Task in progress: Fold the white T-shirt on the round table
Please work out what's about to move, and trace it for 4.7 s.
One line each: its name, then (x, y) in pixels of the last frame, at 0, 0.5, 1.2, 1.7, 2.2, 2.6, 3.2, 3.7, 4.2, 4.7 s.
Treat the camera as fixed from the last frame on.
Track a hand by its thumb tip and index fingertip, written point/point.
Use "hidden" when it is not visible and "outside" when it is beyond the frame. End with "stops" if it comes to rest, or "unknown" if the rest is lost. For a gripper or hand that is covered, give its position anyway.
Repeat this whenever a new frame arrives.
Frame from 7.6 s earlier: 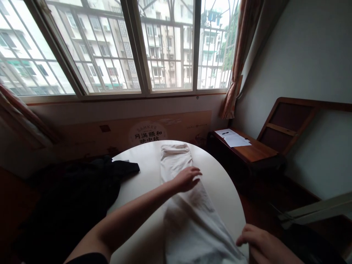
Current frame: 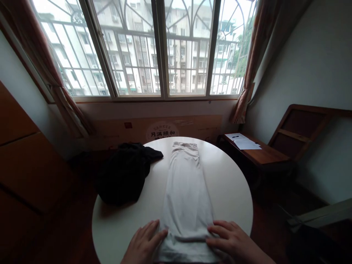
white T-shirt: (187, 194) (185, 193) (185, 193) (185, 186) (186, 185) (186, 182) (185, 183) (187, 215) (187, 204) (187, 195)
right hand: outside/(206, 244) (215, 245)/(205, 241) (227, 245)/(212, 226) (220, 219)/(212, 211) (227, 223)/(215, 205) (216, 213)/(210, 209) (220, 220)/(216, 227) outside unknown

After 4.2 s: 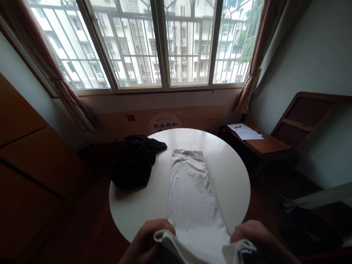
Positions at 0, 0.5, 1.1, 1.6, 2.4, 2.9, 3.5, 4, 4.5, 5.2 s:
white T-shirt: (191, 185) (191, 178) (189, 168) (186, 160) (186, 160) (186, 160) (186, 160) (186, 160) (190, 158) (193, 165)

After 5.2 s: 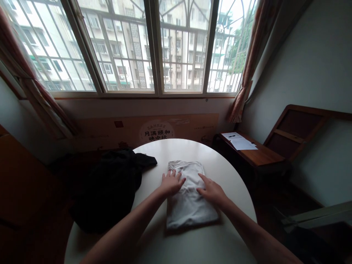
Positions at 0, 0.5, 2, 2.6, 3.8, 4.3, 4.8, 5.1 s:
white T-shirt: (190, 195) (190, 188) (210, 156) (212, 155) (211, 162) stops
left hand: (186, 179)/(181, 173) (192, 185)/(188, 173) (214, 172)/(210, 164) (214, 187)/(214, 181) (217, 186)/(214, 172) (215, 219)/(211, 200) (175, 199)/(170, 206) (171, 195)/(167, 203)
right hand: (199, 188)/(199, 174) (199, 179)/(201, 168) (218, 150)/(216, 145) (204, 163)/(201, 158) (209, 163)/(207, 156) (205, 163)/(205, 156) (187, 176)/(183, 170) (184, 185)/(178, 181)

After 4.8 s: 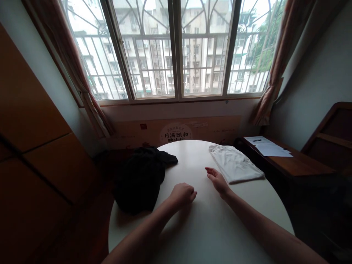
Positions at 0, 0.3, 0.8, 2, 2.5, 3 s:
black garment with pink tag: (140, 177) (140, 177) (140, 177) (216, 194) (219, 206) (221, 215)
black garment: hidden hidden hidden (144, 186) (154, 190) (150, 172)
left hand: (196, 194)/(191, 200) (192, 190)/(188, 198) (181, 179)/(182, 181) (185, 196)/(191, 180) (176, 193)/(174, 176) (147, 155)/(150, 151)
right hand: (207, 174)/(203, 168) (204, 182)/(198, 178) (205, 183)/(199, 182) unknown

